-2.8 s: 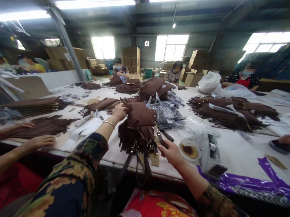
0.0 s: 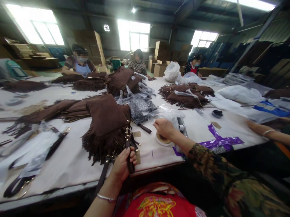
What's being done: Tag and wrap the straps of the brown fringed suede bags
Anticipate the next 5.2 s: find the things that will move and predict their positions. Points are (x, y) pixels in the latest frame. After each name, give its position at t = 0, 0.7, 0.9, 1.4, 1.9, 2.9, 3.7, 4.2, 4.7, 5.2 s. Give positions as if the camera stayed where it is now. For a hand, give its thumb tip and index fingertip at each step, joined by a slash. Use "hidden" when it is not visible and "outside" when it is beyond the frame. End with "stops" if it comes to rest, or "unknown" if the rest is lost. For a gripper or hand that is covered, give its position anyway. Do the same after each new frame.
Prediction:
brown fringed suede bag: (108, 122) (106, 120) (106, 120) (105, 120) (105, 123) (106, 123) (108, 122) (105, 123) (104, 124) (101, 125)
clear plastic sleeve: hidden hidden hidden (143, 111) (145, 151) (143, 164) (143, 165) (149, 178) (141, 171) (132, 167)
left hand: (132, 149)/(133, 149) (129, 148)/(132, 150) (129, 149)/(132, 150) (130, 149)/(132, 150) (130, 147)/(131, 143) (131, 150)/(133, 149) (138, 151)/(137, 151) (125, 129)/(128, 131) (122, 129)/(125, 131) (120, 129)/(125, 135)
right hand: (153, 125)/(156, 126) (143, 114)/(144, 115) (144, 114)/(144, 115) (145, 110)/(145, 112) (140, 144)/(140, 143) (140, 160)/(140, 160) (138, 159)/(138, 159) (145, 173)/(149, 176) (128, 152)/(130, 154) (119, 136)/(122, 141)

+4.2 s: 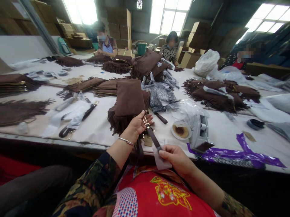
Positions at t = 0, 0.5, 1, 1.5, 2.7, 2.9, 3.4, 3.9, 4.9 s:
clear plastic sleeve: (162, 159) (153, 151) (145, 146) (144, 146) (131, 165) (130, 164) (135, 157) (138, 151) (134, 151)
piece of clear tape: hidden hidden hidden hidden hidden hidden hidden (209, 139) (175, 143)
left hand: (144, 111)/(147, 114) (142, 111)/(145, 114) (141, 110)/(144, 117) (143, 123)/(145, 126) unknown
right hand: (159, 153)/(161, 157) (144, 132)/(145, 135) (139, 116)/(140, 121) (139, 112)/(142, 117) (139, 127)/(137, 127) (139, 128)/(139, 130) (143, 133)/(140, 131) (213, 134)/(210, 137) (175, 147)/(177, 152)

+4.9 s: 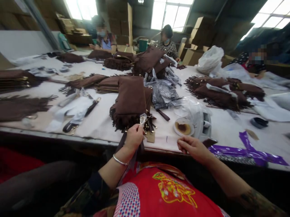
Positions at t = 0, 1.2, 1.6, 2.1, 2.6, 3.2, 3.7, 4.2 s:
clear plastic sleeve: (137, 146) (140, 138) (138, 146) (138, 148) (138, 150) (146, 149) (149, 147) (138, 130)
piece of clear tape: (178, 140) (140, 126) (140, 128) (139, 131) (139, 131) hidden hidden hidden
left hand: (143, 126)/(144, 131) (139, 129)/(139, 127) (139, 128)/(139, 127) (138, 129)/(138, 128) (139, 130)/(139, 133) (147, 134)/(147, 135) (141, 130)/(142, 132) (141, 125)/(142, 131)
right hand: (178, 144)/(180, 148) (140, 129)/(141, 130) (143, 128)/(141, 130) (139, 131)/(141, 131) (140, 131)/(139, 132) (141, 130)/(142, 133) (141, 131)/(142, 133) (142, 135)/(141, 131)

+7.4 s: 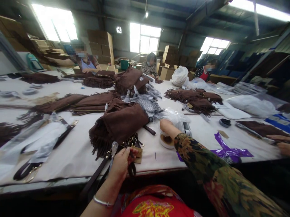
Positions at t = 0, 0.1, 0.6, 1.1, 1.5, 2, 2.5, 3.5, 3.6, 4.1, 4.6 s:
dark brown wrist strap with tag: (131, 164) (131, 163) (132, 167) (133, 168) stops
clear plastic sleeve: hidden hidden (150, 128) (144, 152) (144, 160) (145, 170) (145, 170) (146, 173) (145, 173) (144, 174) (141, 169)
left hand: (131, 147)/(133, 150) (131, 147)/(132, 150) (130, 148)/(133, 148) (134, 151)/(135, 153) (138, 151)/(138, 153) (137, 146)/(140, 148) (136, 147)/(138, 149) stops

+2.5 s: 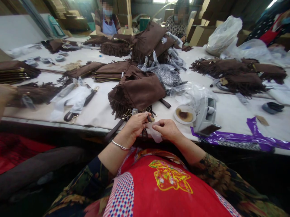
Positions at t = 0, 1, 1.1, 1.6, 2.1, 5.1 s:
clear plastic sleeve: (155, 133) (155, 135) (155, 135) (154, 135) (151, 132) (144, 121)
left hand: (149, 112)/(151, 115) (148, 113)/(150, 115) (148, 113)/(150, 115) (148, 113)/(150, 115) (148, 113)/(150, 116) (146, 120)/(144, 126)
right hand: (153, 126)/(153, 129) (152, 128)/(153, 131) (152, 128)/(153, 130) (152, 128)/(152, 130) (149, 123)/(150, 126) (145, 114)/(143, 115)

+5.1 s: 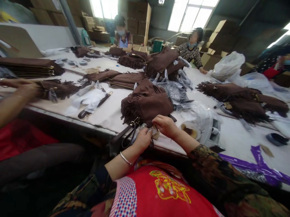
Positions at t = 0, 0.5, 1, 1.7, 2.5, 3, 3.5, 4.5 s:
piece of clear tape: hidden hidden hidden hidden (217, 141) (217, 150) (166, 142) hidden
left hand: (154, 130)/(151, 135) (154, 131)/(152, 136) (152, 133)/(153, 137) (154, 130)/(153, 135) (155, 129)/(153, 131) (156, 129)/(154, 132) (152, 132)/(152, 138) (153, 138)/(153, 140)
right hand: (154, 124)/(152, 125) (154, 129)/(151, 131) (153, 131)/(151, 132) (157, 133)/(152, 131) (220, 139)/(219, 141) (216, 149)/(215, 153) (168, 142)/(167, 148) unknown

